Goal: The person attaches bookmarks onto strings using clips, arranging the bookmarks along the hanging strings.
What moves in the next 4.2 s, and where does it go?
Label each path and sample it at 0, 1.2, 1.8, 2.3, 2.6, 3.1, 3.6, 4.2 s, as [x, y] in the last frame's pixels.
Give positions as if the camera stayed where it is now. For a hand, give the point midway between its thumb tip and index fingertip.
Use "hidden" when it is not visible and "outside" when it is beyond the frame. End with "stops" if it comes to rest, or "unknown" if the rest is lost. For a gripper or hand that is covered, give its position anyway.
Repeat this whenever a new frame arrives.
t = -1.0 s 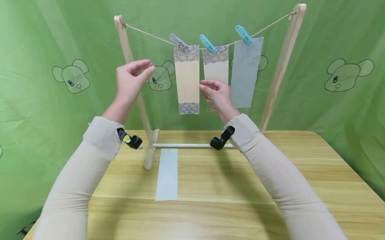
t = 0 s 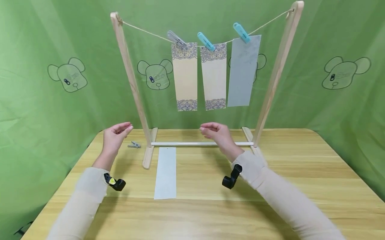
left hand: [142, 125] [141, 141] stops
right hand: [210, 128] [183, 164] [178, 171] [179, 173] [177, 172] [178, 172] [174, 169] [178, 168]

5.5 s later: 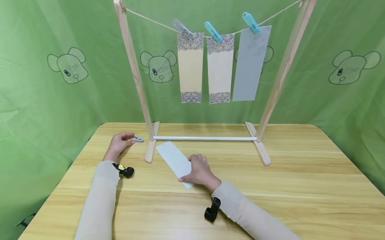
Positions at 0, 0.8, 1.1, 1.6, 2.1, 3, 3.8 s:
pale blue-white bookmark: [177, 164] [177, 163] [177, 164] [177, 163] [178, 164] [185, 155] [170, 108]
gray clothespin: [137, 139] [138, 140] [140, 141] [140, 141] [141, 141] [128, 122] [125, 82]
left hand: [145, 137] [145, 138] [147, 139] [147, 139] [147, 139] [134, 121] [128, 79]
right hand: [194, 169] [194, 169] [193, 169] [192, 166] [193, 164] [204, 153] [192, 113]

